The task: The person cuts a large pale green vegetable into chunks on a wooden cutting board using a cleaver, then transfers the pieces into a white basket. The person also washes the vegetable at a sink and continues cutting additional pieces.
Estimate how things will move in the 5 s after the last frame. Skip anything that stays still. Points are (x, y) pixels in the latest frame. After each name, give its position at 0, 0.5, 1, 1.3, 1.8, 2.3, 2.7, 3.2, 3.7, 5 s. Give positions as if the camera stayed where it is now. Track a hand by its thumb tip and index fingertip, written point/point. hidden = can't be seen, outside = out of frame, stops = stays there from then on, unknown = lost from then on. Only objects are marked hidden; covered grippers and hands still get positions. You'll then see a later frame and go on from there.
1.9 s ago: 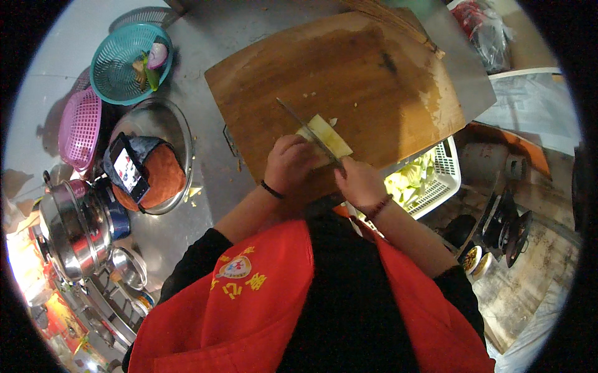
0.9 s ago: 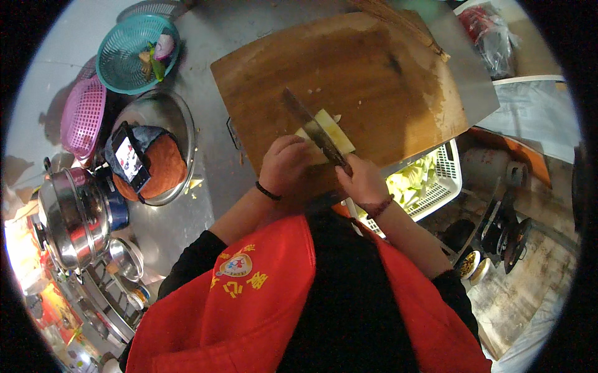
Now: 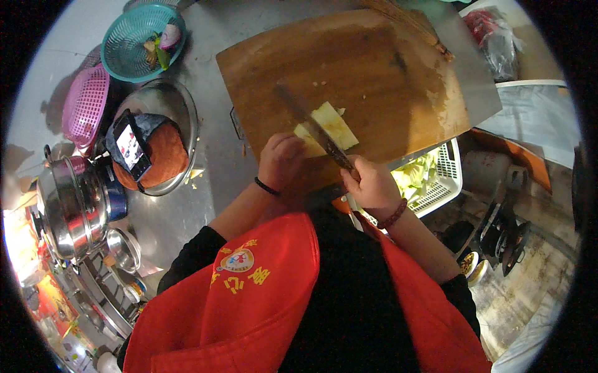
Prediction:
steel cleaver with wooden handle: (316, 131) (311, 128) (302, 130) (307, 133) (305, 133) (297, 134) (301, 144) (302, 141) (294, 139) (348, 173)
left hand: (303, 152)/(301, 142) (301, 152)/(298, 145) (299, 151)/(296, 147) (294, 153)/(292, 147) (293, 153)/(292, 147) (289, 155)/(289, 150) (287, 154)/(287, 151) (288, 154)/(286, 151) (286, 154)/(285, 151) (325, 202)/(337, 189)
right hand: (342, 171)/(350, 169) (330, 160)/(338, 158) (326, 162)/(337, 161) (337, 172)/(343, 167) (328, 166)/(335, 160) (320, 165)/(330, 162) (329, 178)/(337, 176) (327, 176)/(333, 171) (319, 175)/(328, 172) (376, 204)/(379, 194)

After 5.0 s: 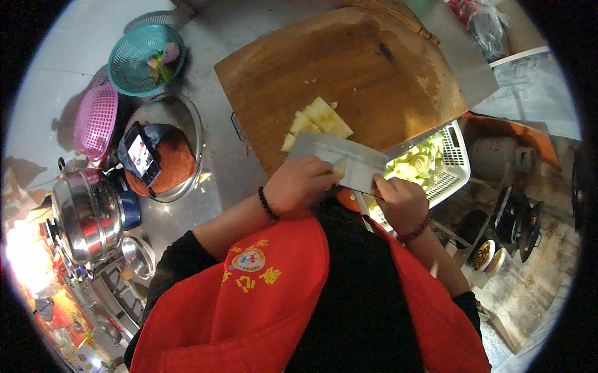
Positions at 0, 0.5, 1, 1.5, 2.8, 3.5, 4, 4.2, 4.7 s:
steel cleaver with wooden handle: (346, 162) (390, 149) (375, 157) (336, 151) (357, 143) (352, 174) (316, 163) (334, 165) (440, 198)
bunch of pale green vegetable slices: (295, 133) (306, 138) (300, 136) (306, 143) (312, 140) (299, 134) (292, 135) (320, 130) (405, 185)
left hand: (326, 193)/(335, 178) (301, 141)/(301, 130) (296, 153)/(299, 117) (310, 159)/(291, 124) (313, 157)/(305, 131) (299, 143)/(294, 130) (291, 137)/(281, 125) (317, 138)/(309, 123) (395, 195)/(409, 176)
right hand: (376, 190)/(379, 180) (394, 193)/(401, 185) (384, 201)/(391, 192) (353, 194)/(359, 191) (368, 187)/(372, 185) (371, 212)/(372, 212) (325, 191)/(325, 193) (338, 197)/(336, 195) (428, 217)/(427, 219)

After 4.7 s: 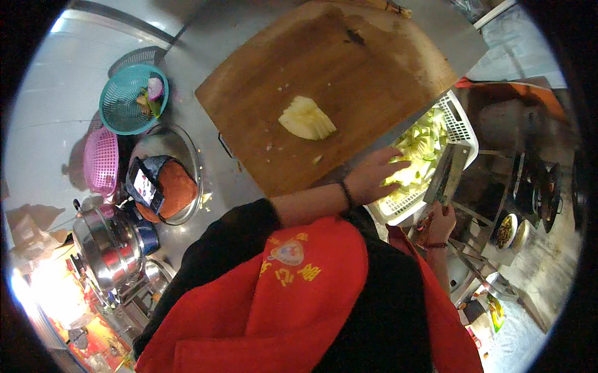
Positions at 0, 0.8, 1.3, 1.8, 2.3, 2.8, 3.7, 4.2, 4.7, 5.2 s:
steel cleaver with wooden handle: (447, 179) (434, 155) (388, 140) (340, 119) (329, 117) (328, 122) (372, 130) (371, 127) (373, 131) (372, 132)
left hand: (393, 185)/(405, 164) (335, 133)/(336, 102) (297, 139)/(298, 112) (311, 140)/(295, 115) (308, 142)/(295, 121) (305, 145)/(291, 126) (313, 141)/(290, 115) (303, 138)/(302, 115) (307, 128)/(312, 117) (298, 103)/(300, 104)
right hand: (437, 202)/(436, 204) (426, 188)/(426, 191) (394, 182)/(397, 174) (358, 160)/(362, 154) (352, 167)/(361, 165) (353, 170)/(356, 161) (384, 156)/(382, 160) (378, 161)/(377, 163) (379, 165)/(380, 170) (378, 166)/(379, 170)

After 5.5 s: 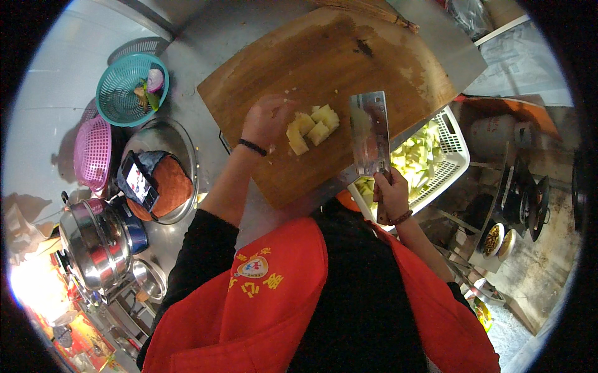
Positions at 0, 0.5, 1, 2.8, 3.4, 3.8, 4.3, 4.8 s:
small pale green vegetable chunk: (297, 143) (297, 143) (297, 143) (297, 143) (297, 143) (297, 143) (297, 146) (285, 170)
left hand: (288, 106)/(289, 106) (305, 125)/(308, 113) (303, 122)/(304, 117) (304, 114)/(302, 111) (266, 119)/(270, 114) (245, 261)/(249, 254) (302, 146)/(294, 137) (281, 172)/(275, 168)

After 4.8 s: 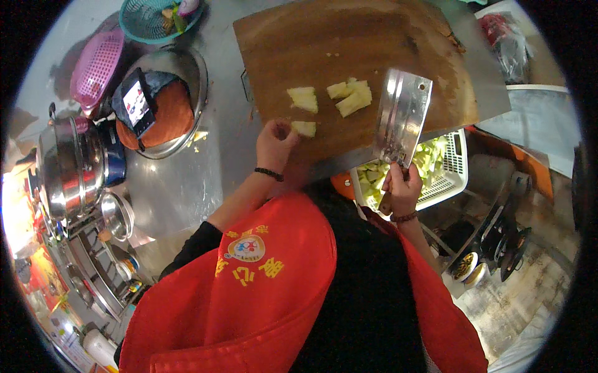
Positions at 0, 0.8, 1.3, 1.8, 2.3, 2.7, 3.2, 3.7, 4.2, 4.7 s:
steel cleaver with wooden handle: (402, 124) (314, 103) (330, 103) (403, 89) (397, 82) stops
small pale green vegetable chunk: (304, 129) (307, 133) (312, 131) (308, 132) (327, 134) (331, 141) (342, 145) (342, 152) (348, 151) (339, 146)
left hand: (293, 131)/(288, 126) (301, 142)/(299, 135) (306, 142)/(306, 135) (306, 142)/(301, 126) (329, 141)/(324, 124) (328, 148)/(323, 144) (340, 151)/(335, 145) (339, 147)/(340, 147) (338, 144)/(345, 147) (337, 156)/(334, 147)
right hand: (393, 164)/(391, 166) (330, 150)/(334, 138) (342, 152)/(345, 140) (401, 130)/(411, 118) (336, 133)/(334, 125) (333, 145)/(335, 136) (345, 150)/(344, 142) (347, 149)/(346, 142) (357, 144)/(349, 135) (345, 152)/(347, 140)

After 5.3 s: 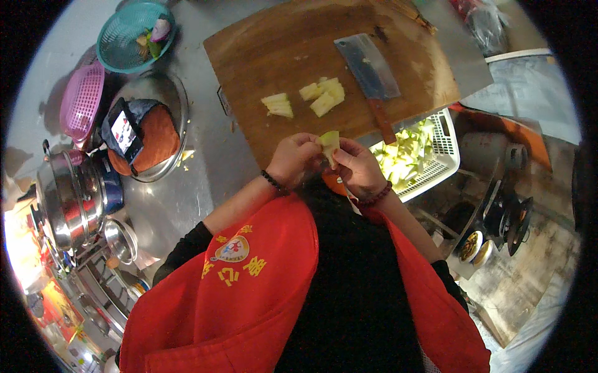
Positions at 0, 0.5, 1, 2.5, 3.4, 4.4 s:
steel cleaver with wooden handle: (369, 74) (369, 74) (369, 74) (369, 74) (369, 74) (387, 101)
small pale green vegetable chunk: (330, 146) (349, 152) hidden hidden hidden hidden
small pale green vegetable chunk: (320, 105) (320, 105) (320, 105) (329, 136) (386, 167) hidden
left hand: (318, 145)/(322, 143) (317, 139)/(320, 138) (305, 130)/(311, 128) (323, 134)/(320, 132) (231, 153)/(234, 148) (290, 106)/(284, 84)
right hand: (336, 150)/(324, 144) (357, 153)/(343, 145) (370, 141)/(373, 131) (332, 137)/(329, 129) (389, 164)/(382, 160) (386, 150)/(384, 144)

